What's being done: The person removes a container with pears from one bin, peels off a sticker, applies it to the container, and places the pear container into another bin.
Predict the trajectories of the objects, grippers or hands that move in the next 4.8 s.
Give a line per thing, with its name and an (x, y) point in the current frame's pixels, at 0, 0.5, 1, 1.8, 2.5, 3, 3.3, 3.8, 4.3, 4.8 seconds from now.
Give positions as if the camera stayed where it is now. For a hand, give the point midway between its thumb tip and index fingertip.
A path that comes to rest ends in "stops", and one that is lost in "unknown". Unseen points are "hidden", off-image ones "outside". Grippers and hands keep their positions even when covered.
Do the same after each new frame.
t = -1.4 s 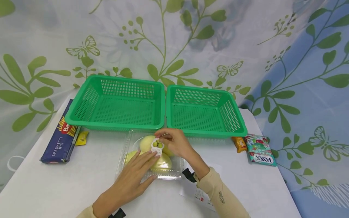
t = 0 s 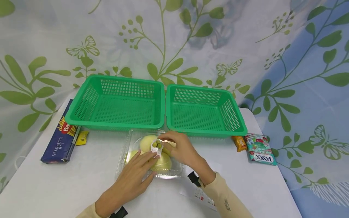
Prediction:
left hand: (159, 167) (158, 168) (158, 168) (157, 172) (127, 146) (125, 147) (126, 148) (125, 149) stops
right hand: (161, 142) (157, 155) (156, 151) (159, 145) (180, 140) (187, 146) (186, 147) (186, 147) (188, 151) (188, 152)

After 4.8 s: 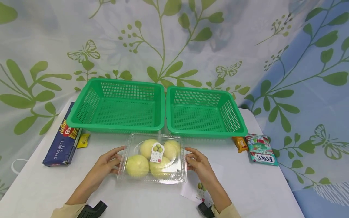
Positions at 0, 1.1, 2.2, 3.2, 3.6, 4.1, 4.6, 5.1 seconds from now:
clear plastic container of pears: (153, 158) (154, 160) (157, 159) (158, 155) (161, 151) (168, 146) (172, 141) (177, 138)
white pear label sticker: (157, 153) (159, 154) (161, 153) (162, 148) (166, 144) (172, 139) (176, 134) (181, 131)
left hand: (125, 153) (124, 153) (125, 153) (124, 148) (127, 144) (134, 140) (138, 134) (144, 131)
right hand: (188, 153) (190, 155) (196, 153) (198, 149) (202, 145) (208, 140) (211, 135) (215, 133)

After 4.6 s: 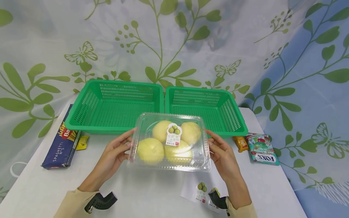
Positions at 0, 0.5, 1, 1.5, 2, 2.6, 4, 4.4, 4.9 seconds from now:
clear plastic container of pears: (170, 142) (175, 139) (179, 134) (183, 128) (189, 123) (195, 117) (197, 112) (199, 113) (198, 115)
white pear label sticker: (174, 134) (179, 132) (182, 128) (187, 121) (192, 116) (198, 111) (199, 106) (202, 108) (200, 112)
left hand: (136, 136) (142, 133) (146, 129) (151, 122) (160, 118) (169, 111) (177, 107) (184, 110) (184, 114)
right hand: (210, 136) (214, 133) (217, 128) (220, 122) (224, 117) (229, 111) (225, 106) (226, 108) (223, 112)

